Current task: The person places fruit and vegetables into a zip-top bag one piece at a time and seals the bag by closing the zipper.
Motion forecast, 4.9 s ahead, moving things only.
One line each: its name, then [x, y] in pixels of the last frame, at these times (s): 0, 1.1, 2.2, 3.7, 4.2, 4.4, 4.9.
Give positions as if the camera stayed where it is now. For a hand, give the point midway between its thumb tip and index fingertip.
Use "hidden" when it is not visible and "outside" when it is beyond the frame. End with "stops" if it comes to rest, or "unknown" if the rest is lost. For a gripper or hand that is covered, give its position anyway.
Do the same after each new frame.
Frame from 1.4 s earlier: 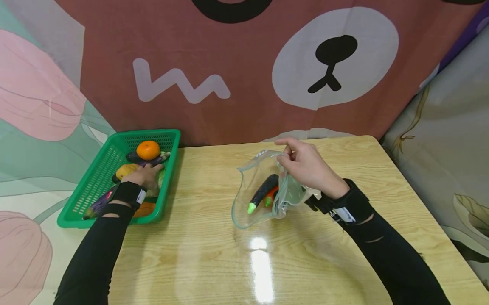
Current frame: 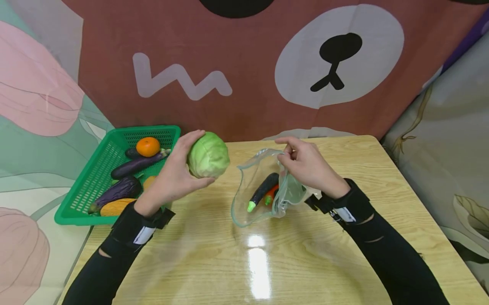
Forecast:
clear zip-top bag: [271, 188] [281, 183] [274, 186] [264, 181] stops
green cabbage: [208, 156] [255, 192] [262, 184] [285, 189] stops
plump purple eggplant: [119, 192] [119, 192] [119, 192] [119, 192] [119, 192] [119, 192] [135, 186]
left hand: [211, 156] [259, 194] [272, 190] [200, 148] [160, 157] [148, 167] [131, 181]
right hand: [277, 150] [278, 148] [269, 152] [282, 156] [278, 151] [281, 154] [286, 156]

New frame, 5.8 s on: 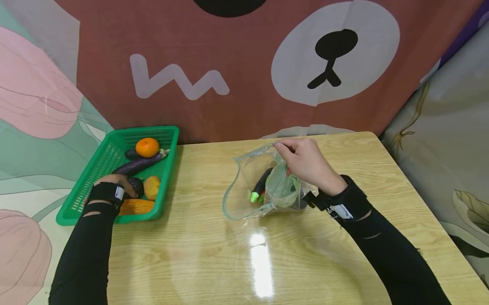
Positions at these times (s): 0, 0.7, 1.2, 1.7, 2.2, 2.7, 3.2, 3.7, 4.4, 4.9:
plump purple eggplant: [132, 186] [135, 176] [149, 156] [185, 147] [214, 165] [227, 179] [249, 176] [257, 176] [254, 190] [254, 190]
left hand: [131, 191] [136, 177] [151, 157] [192, 149] [225, 169] [238, 185] [256, 179] [258, 177] [256, 174] [219, 154]
right hand: [281, 155] [282, 155] [281, 155] [274, 150] [272, 145] [270, 145] [272, 147] [270, 148] [270, 144] [269, 144]

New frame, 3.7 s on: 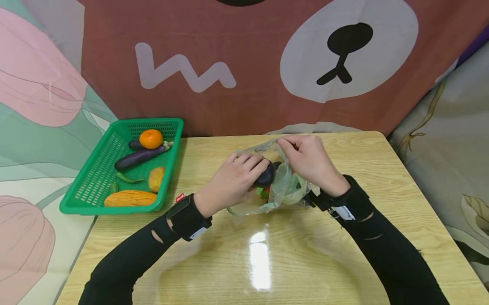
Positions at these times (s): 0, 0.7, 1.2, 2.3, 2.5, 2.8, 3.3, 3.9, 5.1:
plump purple eggplant: [264, 174] [259, 186] [259, 191] stops
yellow potato: [157, 179] [157, 179] [157, 179] [156, 180] [157, 180] [157, 180] [158, 167] [174, 143] [243, 166]
left hand: [265, 175] [262, 171] [225, 149] [165, 170] [166, 172] [166, 174] [164, 163] [179, 138] [250, 162]

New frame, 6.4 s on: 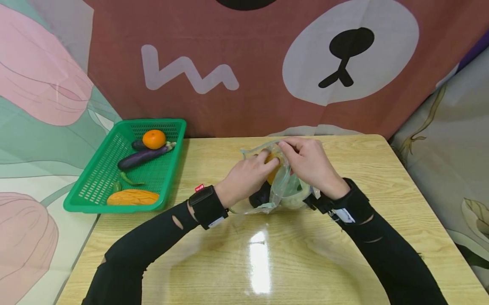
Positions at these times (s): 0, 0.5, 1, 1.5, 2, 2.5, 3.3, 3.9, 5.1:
orange: [154, 140] [154, 140] [154, 140] [154, 140] [157, 138] [157, 137] [157, 138] [147, 126] [251, 177]
left hand: [275, 169] [262, 153] [192, 119] [163, 129] [156, 135] [157, 136] [156, 134] [147, 129] [253, 179]

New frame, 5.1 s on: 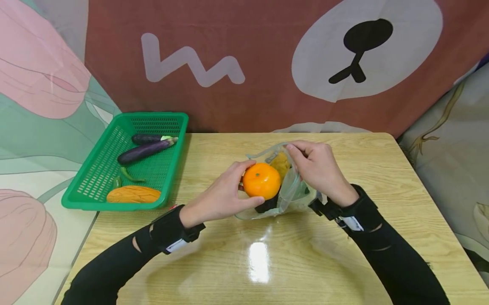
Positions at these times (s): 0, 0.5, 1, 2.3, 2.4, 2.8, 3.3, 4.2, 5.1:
clear zip-top bag: [283, 182] [284, 179] [282, 179] [273, 178] [273, 178] [274, 179] stops
orange: [262, 181] [269, 180] [275, 181] stops
long purple eggplant: [144, 152] [144, 152] [144, 152] [144, 152] [144, 152] [144, 152] [154, 148] [155, 152] [154, 146]
left hand: [262, 180] [271, 181] [279, 181] [213, 126] [204, 124] [173, 122] [160, 141] [157, 151] [155, 149]

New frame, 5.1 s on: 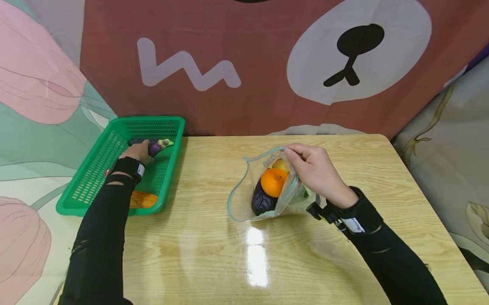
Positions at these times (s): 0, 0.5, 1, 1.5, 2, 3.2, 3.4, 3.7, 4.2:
long purple eggplant: [151, 150] [154, 139] [182, 139] [216, 157] [217, 164] [274, 173] [277, 171] [279, 168] [283, 168]
left hand: [151, 153] [156, 133] [188, 133] [221, 155] [231, 165] [278, 179] [279, 178] [274, 177] [278, 174]

